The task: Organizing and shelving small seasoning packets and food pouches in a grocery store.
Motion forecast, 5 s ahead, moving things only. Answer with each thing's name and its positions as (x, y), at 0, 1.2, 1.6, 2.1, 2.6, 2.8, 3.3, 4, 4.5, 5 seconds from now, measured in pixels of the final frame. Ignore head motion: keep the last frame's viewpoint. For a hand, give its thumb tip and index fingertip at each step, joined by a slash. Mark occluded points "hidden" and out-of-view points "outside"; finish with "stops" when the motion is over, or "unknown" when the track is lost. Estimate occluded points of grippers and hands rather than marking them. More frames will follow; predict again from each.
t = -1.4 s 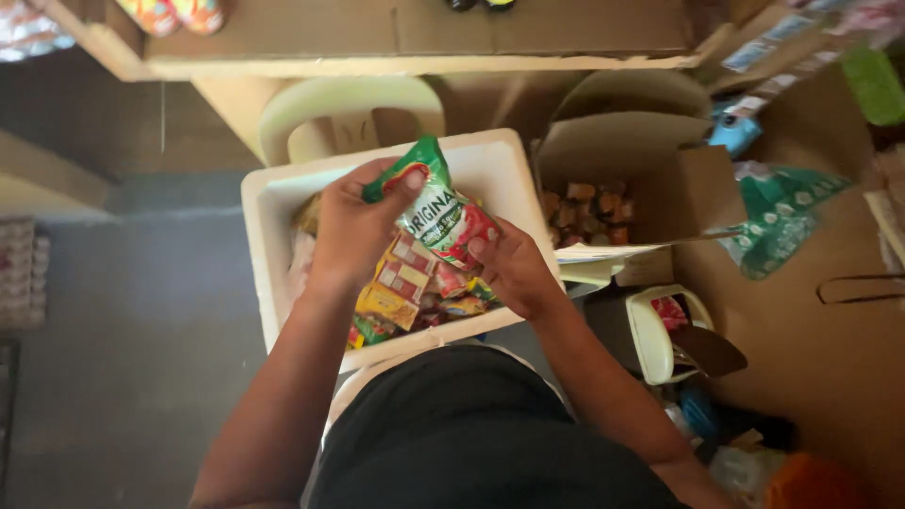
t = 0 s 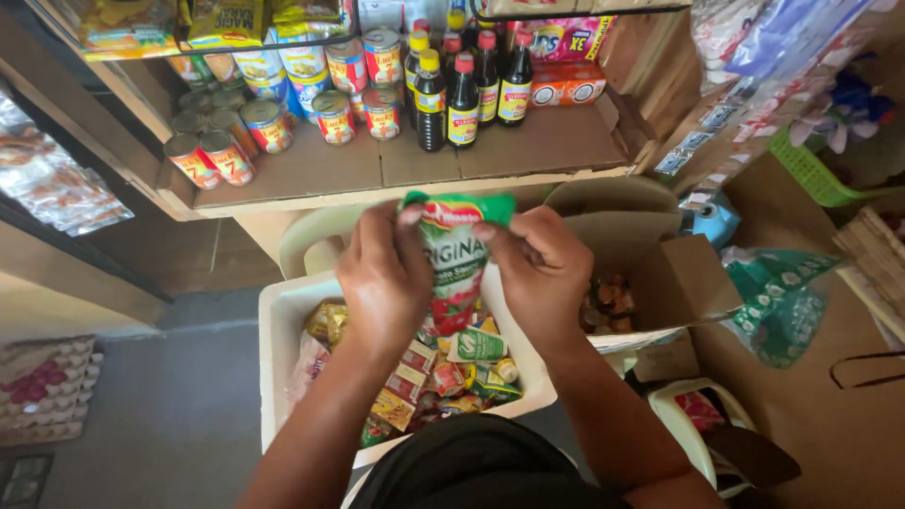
green Del Monte tomato sauce pouch: (454, 260) (467, 237) (460, 146) outside outside outside outside outside outside outside
left hand: (409, 211)/(406, 210) (461, 203)/(445, 189) (425, 55)/(432, 66) outside outside outside outside outside outside outside
right hand: (480, 233)/(487, 230) (481, 192)/(482, 187) (462, 207)/(454, 173) outside outside outside outside outside outside outside

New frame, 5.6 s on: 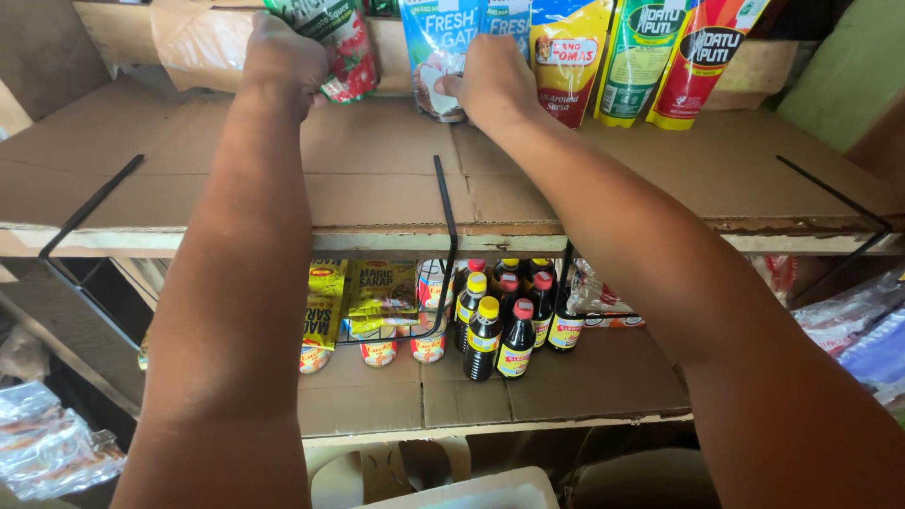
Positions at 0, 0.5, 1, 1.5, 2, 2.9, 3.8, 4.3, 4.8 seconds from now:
green Del Monte tomato sauce pouch: (330, 31) (395, 53) (459, 53) (428, 44) (425, 55) (426, 47) (550, 33) (573, 22) (574, 41)
blue Coco Mama coconut milk pouch: (440, 45) (438, 14) stops
yellow Mang Tomas sauce pouch: (568, 57) (568, 57) (586, 56) (545, 47) (531, 53) (596, 41) hidden hidden hidden
left hand: (331, 48)/(298, 27) (390, 86)/(375, 51) (442, 87)/(420, 57) (413, 73)/(395, 55) (428, 104)/(405, 67) (429, 96)/(410, 60) (544, 91)/(502, 55) (561, 78)/(526, 28) (558, 121)/(521, 47)
right hand: (435, 85)/(465, 68) (434, 81)/(461, 86) (571, 85)/(596, 70) (546, 77)/(547, 71) (517, 98)/(507, 96) (588, 76)/(586, 83) (604, 60)/(598, 59) (614, 105)/(611, 99) (611, 74)/(609, 67)

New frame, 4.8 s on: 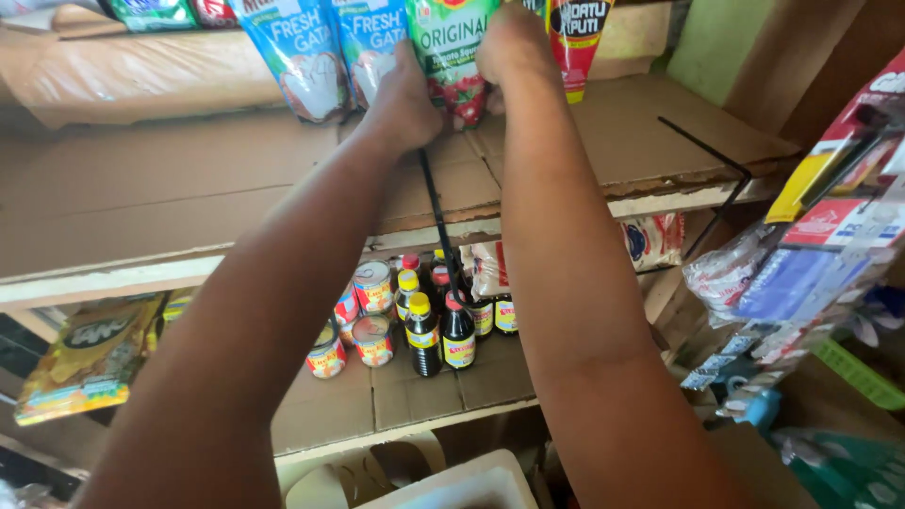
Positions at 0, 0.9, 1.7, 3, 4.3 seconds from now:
left hand: (457, 123)/(407, 57) (443, 117)/(383, 29) (439, 120)/(372, 33) unknown
right hand: (493, 73)/(492, 66) (481, 63)/(477, 57) (473, 72)/(474, 73) unknown

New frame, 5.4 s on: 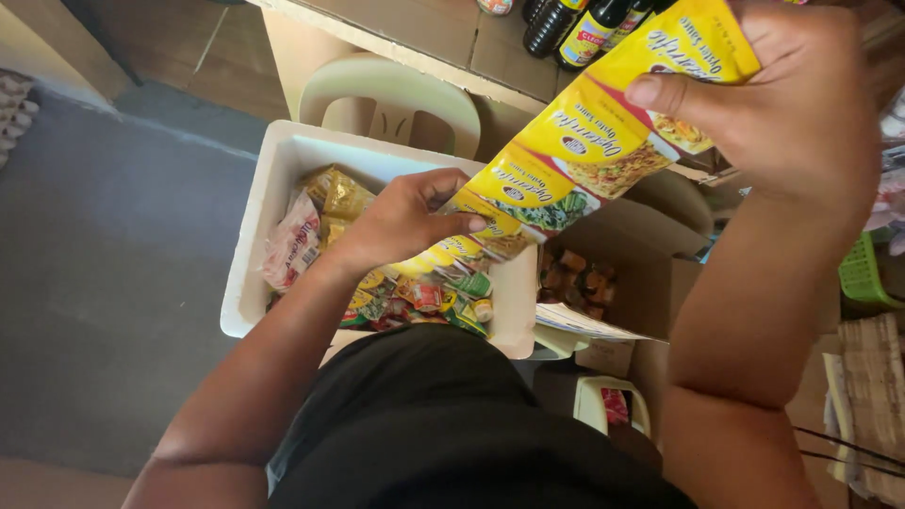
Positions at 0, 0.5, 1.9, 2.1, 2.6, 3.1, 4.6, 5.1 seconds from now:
strip of yellow oyster sauce sachets: (566, 163) (554, 171) (526, 130) (525, 122) (513, 128) (496, 131) (449, 147) (464, 149)
left hand: (482, 227)/(488, 207) (503, 251)/(526, 215) (473, 227)/(481, 201) (474, 223)/(480, 185) (469, 221)/(480, 192) (436, 220)/(436, 207) (425, 145)/(419, 143) (445, 139)/(415, 114)
right hand: (639, 84)/(649, 51) (600, 76)/(598, 56) (575, 99)/(579, 64) (573, 87)/(570, 54) (565, 83)/(553, 58) (559, 77)/(542, 52) (476, 153)/(486, 126) (484, 151)/(492, 125)

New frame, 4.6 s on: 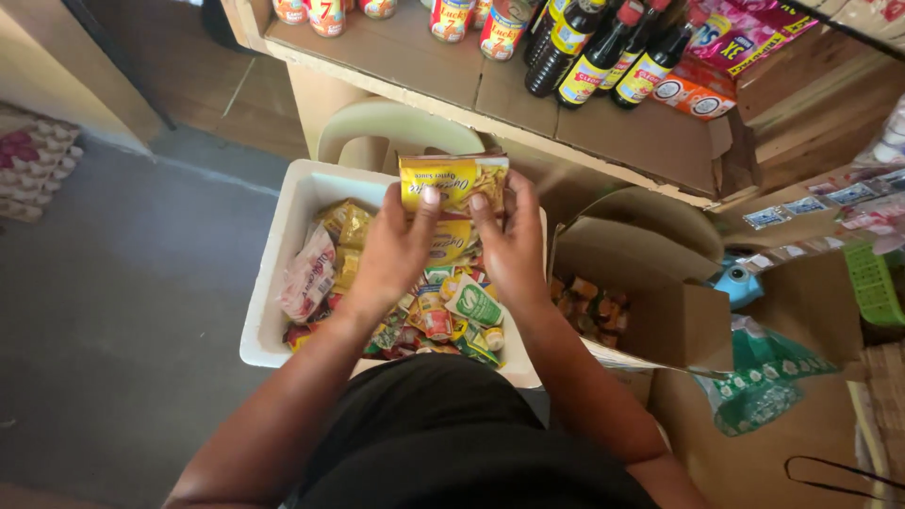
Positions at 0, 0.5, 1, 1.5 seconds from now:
strip of yellow oyster sauce sachets: (452, 191) (467, 192) (468, 206) (438, 186)
left hand: (431, 190)/(425, 187) (449, 185)/(422, 163) (462, 191)/(445, 180) (418, 150)/(408, 133)
right hand: (477, 196)/(486, 172) (484, 194)/(491, 171) (499, 184)/(492, 174) (485, 208)/(480, 170)

